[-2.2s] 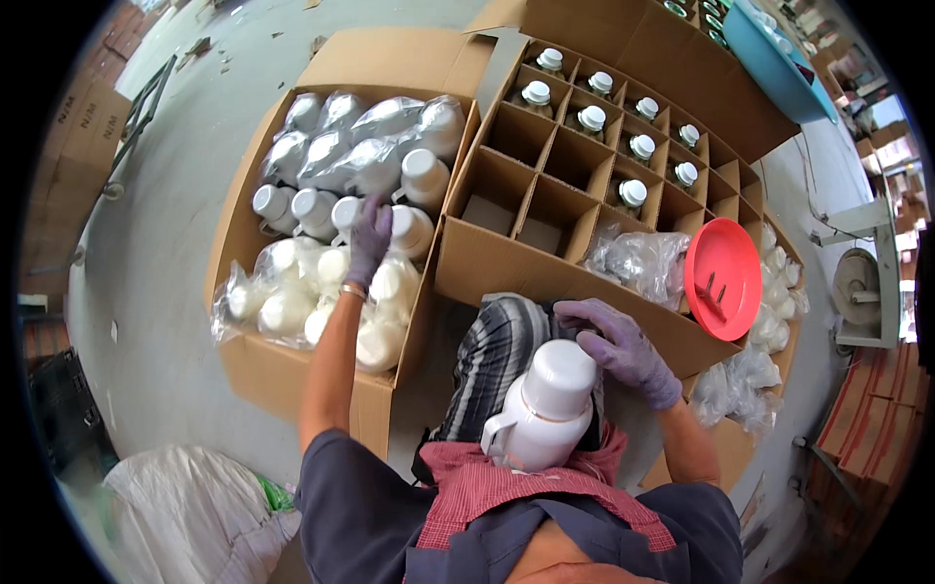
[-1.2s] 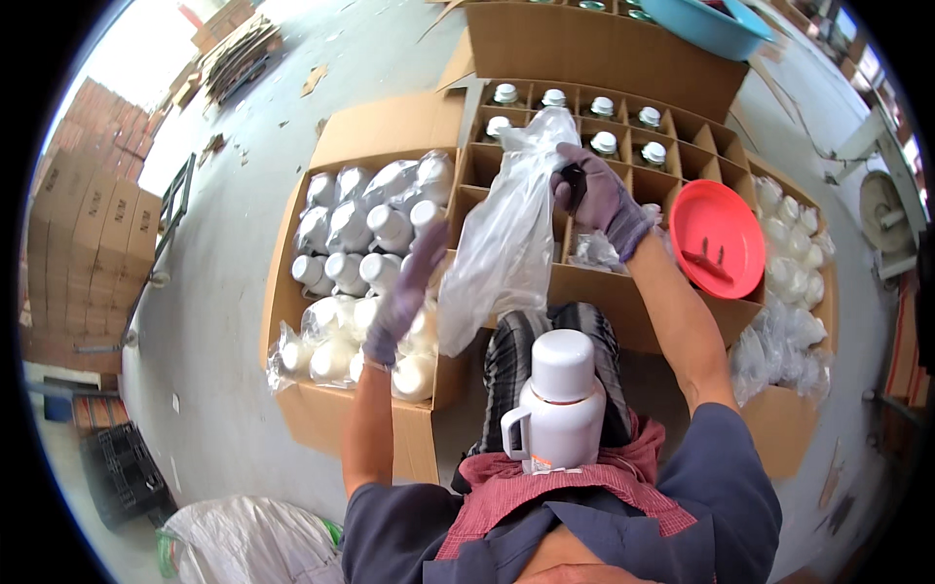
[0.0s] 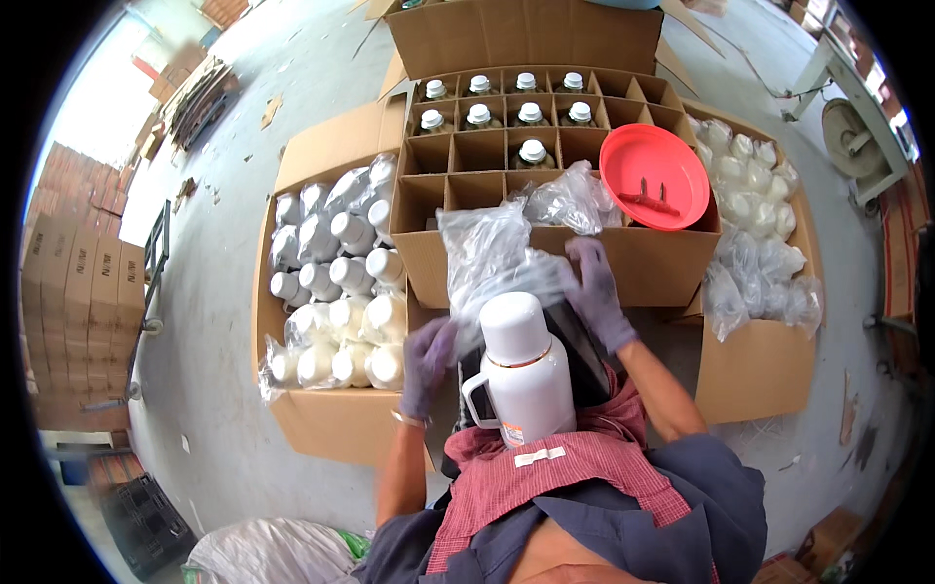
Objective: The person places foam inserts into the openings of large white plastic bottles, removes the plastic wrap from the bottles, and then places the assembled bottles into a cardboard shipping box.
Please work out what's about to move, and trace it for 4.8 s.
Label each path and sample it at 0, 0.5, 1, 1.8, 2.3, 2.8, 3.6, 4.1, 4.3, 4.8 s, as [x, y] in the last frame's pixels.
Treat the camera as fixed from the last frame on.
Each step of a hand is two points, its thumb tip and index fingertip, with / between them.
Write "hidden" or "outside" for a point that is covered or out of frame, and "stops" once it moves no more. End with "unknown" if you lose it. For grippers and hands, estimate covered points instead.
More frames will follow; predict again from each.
white thermos jug with handle: [524, 374] [524, 374] [508, 357] [739, 104] [757, 174] [775, 209] hidden hidden hidden hidden
clear plastic bag: [494, 266] [519, 363] [489, 346] [736, 100] [760, 168] [781, 203] hidden hidden hidden hidden
cream thermos shell with handle: hidden hidden hidden hidden [782, 286] [833, 257] [741, 190] [517, 297] [543, 361] [541, 373]
cream thermos cup lid: hidden hidden hidden hidden hidden [830, 294] [771, 300] [671, 179] stops
round cream base cap with black center: hidden hidden hidden hidden hidden [837, 227] [728, 107] [507, 224] [545, 313] [539, 334]
left hand: [452, 326]/[461, 326] [448, 415]/[459, 405] [447, 363]/[451, 366] [700, 112]/[700, 121] [737, 166]/[737, 174] [775, 220]/[774, 228] [712, 113]/[702, 118] [453, 237]/[472, 233] [515, 313]/[531, 306] [480, 320]/[507, 319]
right hand: [568, 267]/[572, 252] [588, 434]/[588, 426] [688, 367]/[687, 354] [794, 240]/[798, 243] [780, 259]/[782, 261] [846, 267]/[852, 256] [778, 273]/[760, 244] [648, 196]/[677, 162] [593, 251]/[596, 211] [582, 333]/[578, 320]

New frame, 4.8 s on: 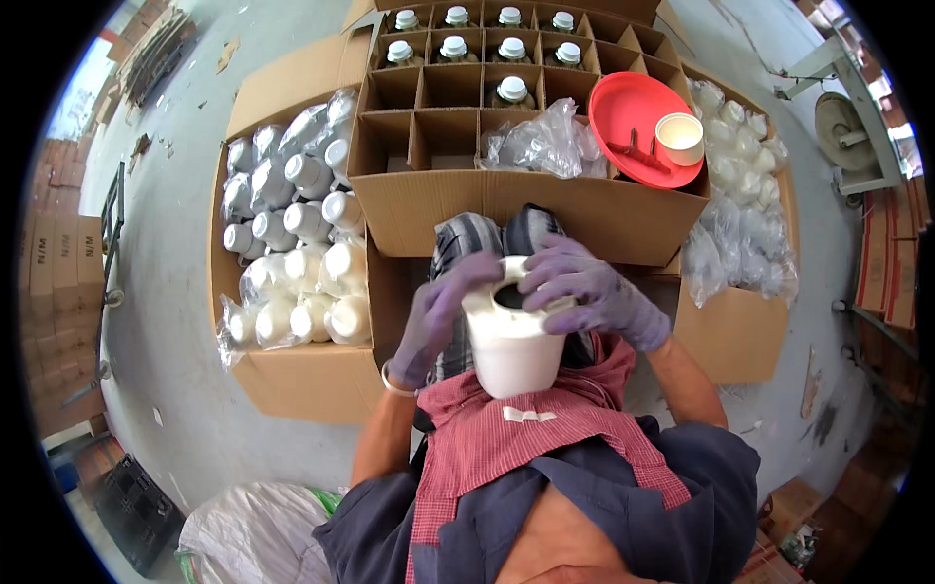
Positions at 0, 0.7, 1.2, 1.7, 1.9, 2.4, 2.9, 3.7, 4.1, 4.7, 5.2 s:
cream thermos shell with handle: [514, 336] [502, 332] [502, 332] [502, 332] [498, 334] [496, 326] [496, 326] [496, 326] [464, 360] [441, 310] [420, 275]
round cream base cap with black center: [513, 295] [500, 288] [500, 288] [500, 288] [487, 293] [458, 159] [472, 123] [489, 131] [498, 136] stops
silver glass thermos liner with white stopper: [511, 95] [511, 95] [511, 95] [511, 95] [511, 95] [511, 95] [510, 89] [458, 118] [447, 357] [471, 285] [525, 276]
left hand: [447, 278]/[476, 276] [378, 297]/[436, 284] [388, 286]/[424, 276] [410, 298]/[434, 266] [459, 328]/[464, 250] [467, 205]/[454, 152] [493, 177]/[504, 140] [422, 123]/[379, 56] [394, 334]/[390, 306] [454, 342]/[447, 298] [385, 306]/[386, 278]
right hand: [561, 296]/[557, 281] [574, 274]/[574, 246] [570, 279]/[569, 248] [570, 273]/[572, 233] [540, 282]/[533, 242] [472, 187]/[467, 137] [493, 99]/[496, 80] [551, 179]/[553, 129] [547, 396]/[542, 345] [466, 351]/[454, 238] [499, 331]/[521, 239]

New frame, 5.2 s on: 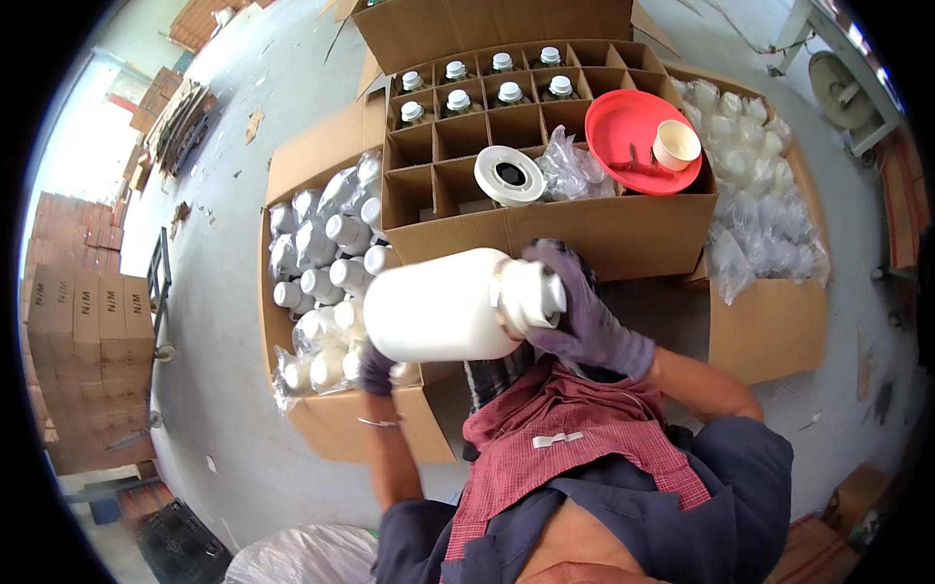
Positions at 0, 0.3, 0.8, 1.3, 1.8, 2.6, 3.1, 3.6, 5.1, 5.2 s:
cream thermos shell with handle: [453, 305] [527, 353] [528, 351] [528, 351] [528, 351] [528, 351] [528, 351] [540, 369] [577, 314] [580, 320]
round cream base cap with black center: [510, 175] [510, 175] [489, 176] [489, 186] [504, 208] [508, 217] [511, 305] [539, 336] [627, 295] [629, 299]
silver glass thermos liner with white stopper: [546, 295] [525, 341] [526, 337] [526, 337] [526, 337] [526, 337] hidden hidden hidden hidden
left hand: [430, 342]/[429, 317] [551, 328]/[510, 325] [429, 207]/[469, 186] [479, 219]/[478, 182] [501, 258]/[462, 178] [534, 287]/[553, 240] [512, 360]/[537, 309] [538, 401]/[564, 333] [539, 300]/[553, 286] [539, 297]/[550, 283]
right hand: [527, 346]/[535, 261] [541, 246]/[541, 226] [525, 167]/[526, 127] [505, 232]/[508, 160] [527, 238]/[482, 216] [494, 237]/[480, 204] [549, 236]/[542, 248] [531, 303]/[512, 295] [620, 260]/[600, 245] [620, 264]/[599, 245]

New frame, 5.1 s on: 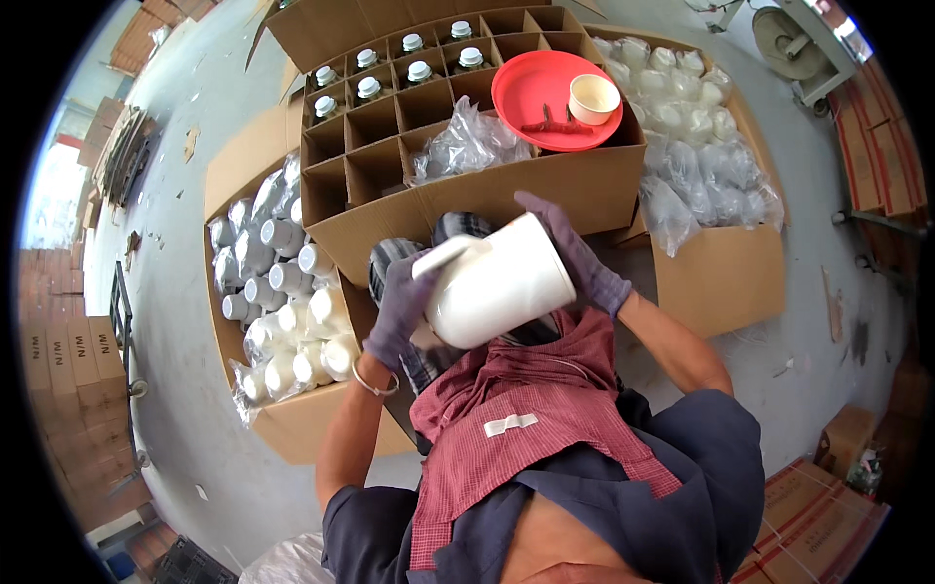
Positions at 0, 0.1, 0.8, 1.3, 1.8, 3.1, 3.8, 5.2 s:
cream thermos shell with handle: [494, 283] [498, 289] [445, 241] [467, 314] [487, 361] [400, 223] [364, 171] [307, 229]
cream thermos cup lid: [593, 99] [593, 99] [593, 99] [593, 99] [593, 99] [585, 86] [476, 203] [411, 200]
round cream base cap with black center: [551, 257] [554, 262] [479, 197] [480, 275] [522, 332] [367, 150] [275, 162] [243, 247]
red-handled two-prong wrench: [555, 124] [555, 124] [540, 119] [526, 201] [525, 345] [520, 115] stops
left hand: [455, 274]/[469, 257] [454, 271]/[466, 255] [363, 252]/[382, 237] [466, 320]/[469, 299] [496, 337]/[506, 333] [418, 295]/[420, 280] [396, 237]/[395, 224] [353, 259]/[347, 239]
right hand: [540, 222]/[519, 209] [539, 226]/[518, 209] [523, 134]/[515, 115] [528, 215]/[505, 199] [540, 326]/[526, 317] [585, 120]/[596, 102] [480, 158]/[458, 151] [437, 176]/[402, 205]

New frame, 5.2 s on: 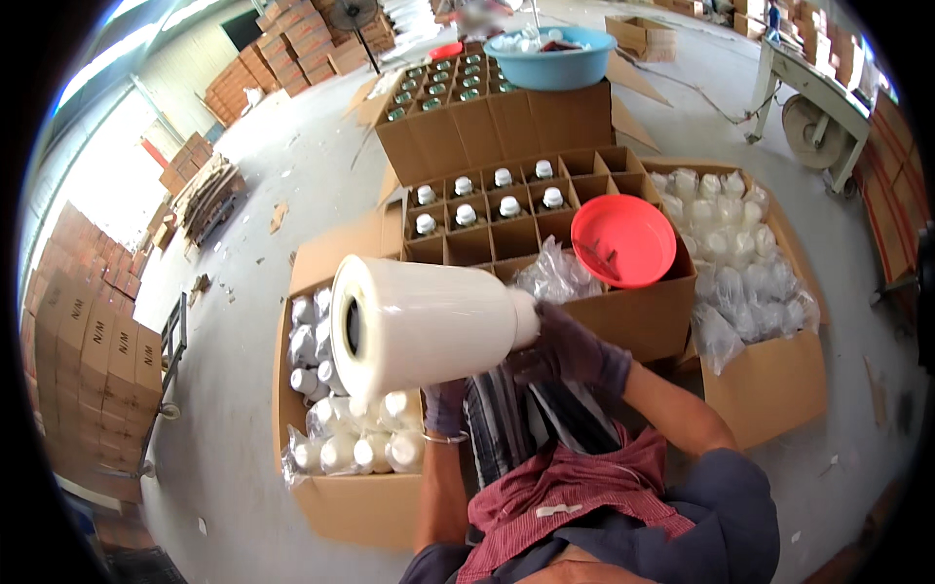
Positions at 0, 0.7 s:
cream thermos shell with handle: [427, 327] [537, 440]
cream thermos cup lid: [516, 320] [512, 381]
left hand: [447, 363]/[444, 344] [455, 434]/[446, 414]
right hand: [536, 303]/[502, 323] [518, 388]/[510, 366]

